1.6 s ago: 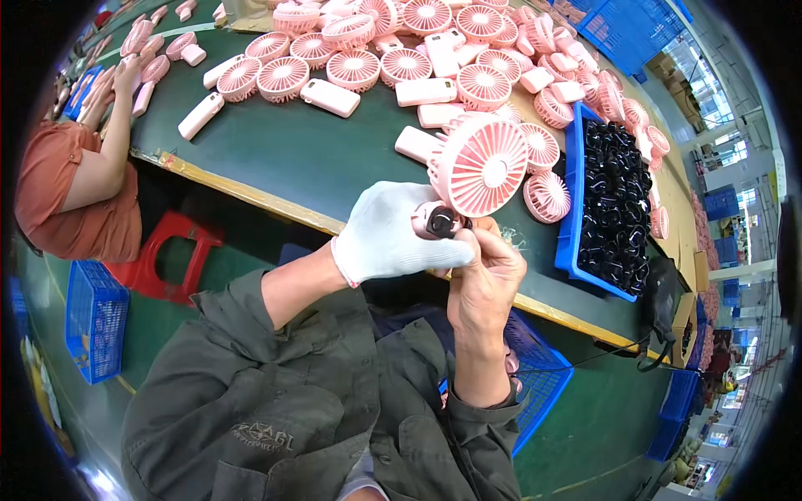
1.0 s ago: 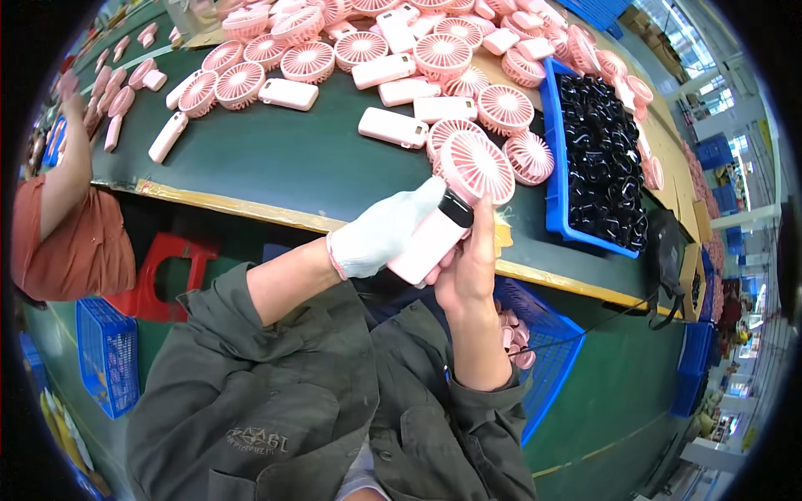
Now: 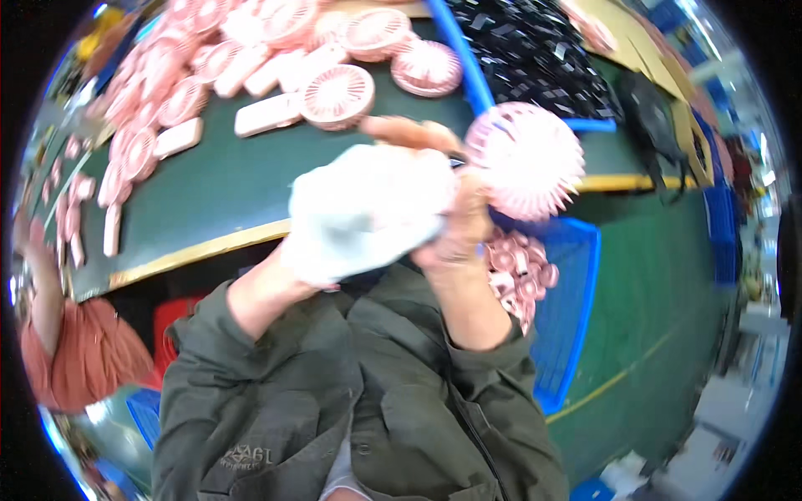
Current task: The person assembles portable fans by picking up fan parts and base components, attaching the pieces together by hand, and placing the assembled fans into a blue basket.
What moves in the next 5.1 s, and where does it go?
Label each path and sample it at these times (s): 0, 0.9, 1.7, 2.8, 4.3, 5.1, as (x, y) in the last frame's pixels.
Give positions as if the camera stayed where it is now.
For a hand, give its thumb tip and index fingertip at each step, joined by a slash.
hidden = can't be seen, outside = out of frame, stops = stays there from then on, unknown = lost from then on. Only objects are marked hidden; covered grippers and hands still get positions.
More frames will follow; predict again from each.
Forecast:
pink handheld fan: (311, 104) (363, 108) (410, 125) (256, 124) (426, 137) hidden
black plastic clip: hidden hidden hidden (250, 139) (399, 167) hidden
left hand: (436, 212)/(429, 159) (361, 135)/(329, 121) (407, 151)/(374, 141) (264, 125)/(289, 158) (374, 194)/(377, 167) (313, 425)/(363, 427)
right hand: (478, 185)/(397, 120) (614, 201)/(604, 214) (549, 18)/outside (281, 156)/(304, 127) (437, 180)/(376, 123) (587, 290)/(572, 290)

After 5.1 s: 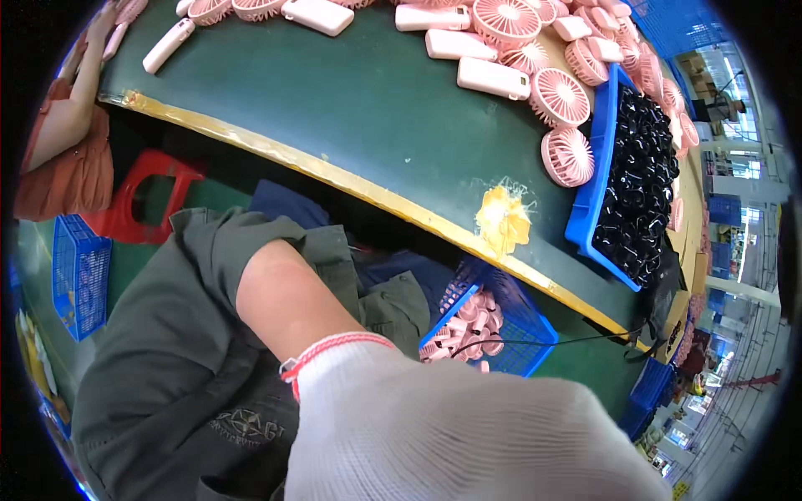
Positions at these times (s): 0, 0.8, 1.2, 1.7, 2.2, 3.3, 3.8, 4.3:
pink handheld fan: (535, 89) (535, 89) (535, 89) (506, 81) (461, 130) (464, 117) (456, 128) (440, 145)
black plastic clip: hidden hidden hidden hidden hidden (602, 225) (514, 232) hidden
left hand: (544, 457)/(570, 453) outside (503, 322)/(509, 319) (474, 103)/(484, 65) (431, 118)/(442, 105) (445, 125)/(414, 105) (466, 182)/(459, 208) (421, 172)/(404, 211)
right hand: (522, 366)/(510, 360) (647, 182)/(646, 187) (627, 166)/(624, 165) (602, 157)/(599, 162) (593, 133)/(606, 138) (605, 218)/(607, 202) (516, 226)/(525, 218) (369, 211)/(401, 194)

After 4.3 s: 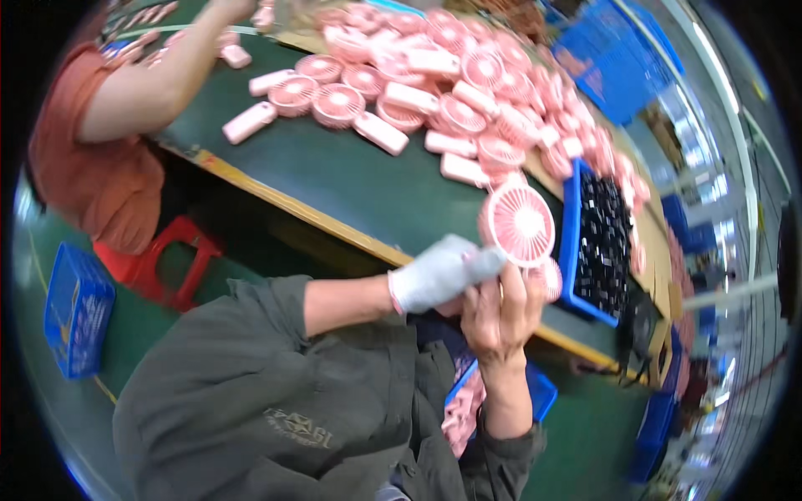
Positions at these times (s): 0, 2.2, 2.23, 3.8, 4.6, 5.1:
pink handheld fan: (504, 247) (607, 431) (604, 446) hidden hidden hidden
pink handheld fan: (523, 182) (523, 182) (523, 182) (523, 182) (523, 182) (500, 221)
black plastic clip: hidden hidden hidden hidden (561, 274) (548, 255)
left hand: (497, 261)/(481, 285) (466, 357)/(494, 341) (462, 353)/(486, 342) (421, 315)/(422, 303) (487, 217)/(498, 197) (468, 222)/(470, 200)
right hand: (471, 281)/(489, 272) (597, 424)/(601, 408) (599, 437)/(602, 423) (612, 273)/(614, 279) (550, 282)/(562, 272) (537, 266)/(542, 264)

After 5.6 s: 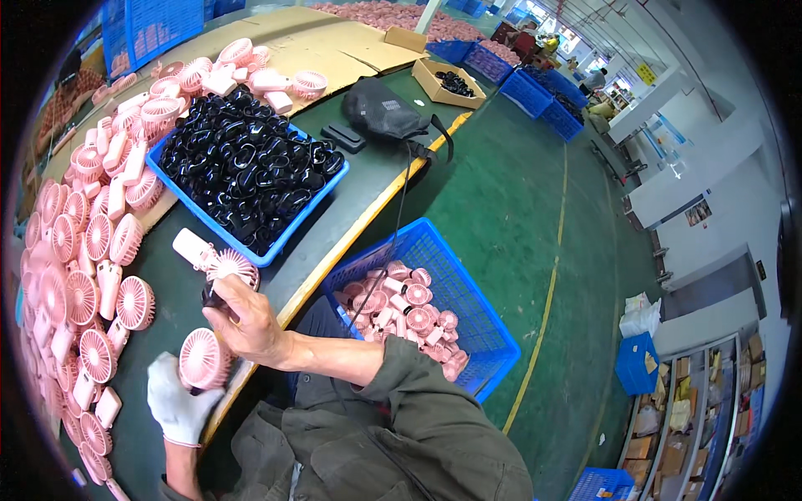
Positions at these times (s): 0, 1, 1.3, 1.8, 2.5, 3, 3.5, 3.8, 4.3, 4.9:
pink handheld fan: (197, 364) hidden hidden hidden (190, 359) (138, 368) (167, 366) (167, 366) (223, 324) (226, 331)
black plastic clip: (212, 296) hidden hidden hidden (209, 340) (192, 377) (189, 394) (200, 375) (218, 345) (217, 360)
left hand: (208, 385)/(178, 363) (173, 352)/(159, 336) (182, 351)/(169, 339) (187, 374)/(169, 361) (196, 377)/(180, 381) (158, 390)/(161, 368) (195, 388)/(180, 372) (181, 375)/(192, 374) (190, 339)/(237, 360) (198, 357)/(236, 368)
right hand: (207, 310)/(209, 282) (262, 330)/(214, 132) (231, 329)/(194, 108) (252, 430)/(204, 190) (207, 353)/(204, 322) (204, 389)/(193, 371) (202, 384)/(205, 389) (203, 369)/(215, 379) (214, 326)/(207, 339) (219, 366)/(196, 346)

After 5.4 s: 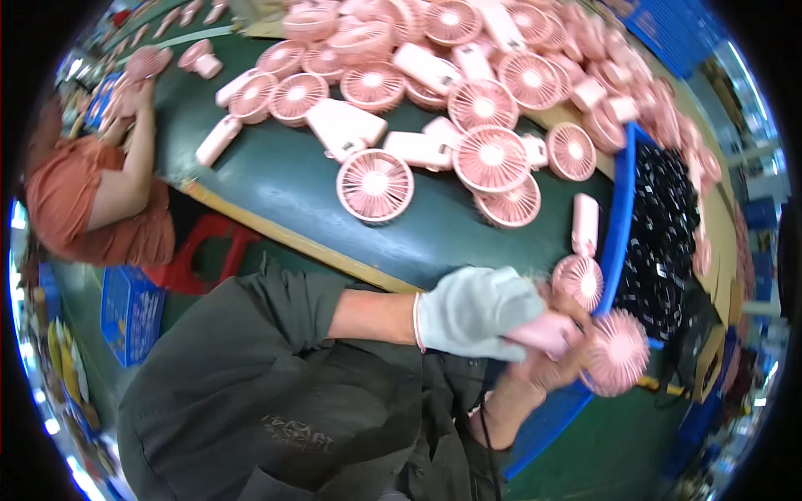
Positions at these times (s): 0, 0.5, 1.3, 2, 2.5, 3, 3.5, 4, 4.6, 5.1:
pink handheld fan: (583, 344) (513, 415) hidden hidden hidden hidden hidden hidden hidden hidden
pink handheld fan: (360, 163) (361, 163) (493, 270) (478, 289) (479, 221) (476, 241) (500, 283) (511, 280) (507, 290) (543, 332)
black plastic clip: hidden hidden hidden (673, 303) (583, 351) (513, 373) (497, 354) (482, 307) (475, 306) (519, 343)
left hand: (519, 352)/(537, 307) (355, 206)/(360, 130) (471, 296)/(492, 245) (458, 294)/(470, 271) (460, 241)/(452, 243) (472, 289)/(475, 268) (467, 317)/(482, 261) (463, 281)/(472, 264) (457, 288)/(463, 259) (518, 317)/(502, 344)
right hand: (595, 347)/(575, 310) (529, 421)/(521, 416) (654, 254)/(656, 252) (663, 302)/(677, 295) (570, 359)/(595, 336) (497, 391)/(521, 356) (492, 374)/(497, 349) (539, 383)/(499, 356) (533, 377)/(529, 313) (556, 352)/(517, 320)

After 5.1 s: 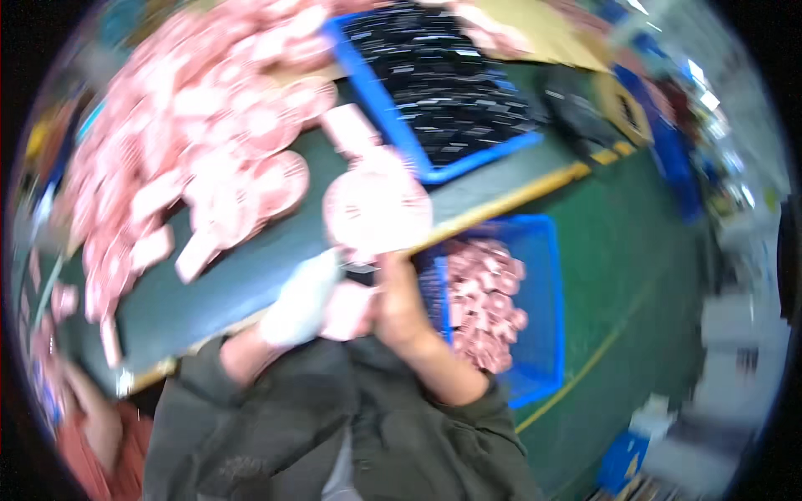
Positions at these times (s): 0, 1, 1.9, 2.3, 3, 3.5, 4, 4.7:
pink handheld fan: (368, 244) (381, 240) (538, 277) hidden hidden hidden hidden hidden
pink handheld fan: (218, 229) (218, 229) (218, 229) (247, 222) (306, 264) (228, 241) (212, 246) (228, 229)
black plastic clip: hidden hidden hidden hidden hidden (302, 204) (289, 215) (271, 230)
left hand: (332, 257)/(361, 283) (343, 268)/(345, 281) (281, 251)/(236, 214) (292, 255)/(252, 237) (326, 272)/(300, 251) (274, 245)/(296, 250) (274, 232)/(291, 255) (219, 245)/(264, 247)
right hand: (385, 248)/(341, 258) (360, 273)/(341, 227) (560, 281)/(536, 284) (519, 200)/(514, 204) (451, 63)/(459, 51) (291, 186)/(291, 183) (247, 263)/(241, 266) (310, 203)/(285, 222)

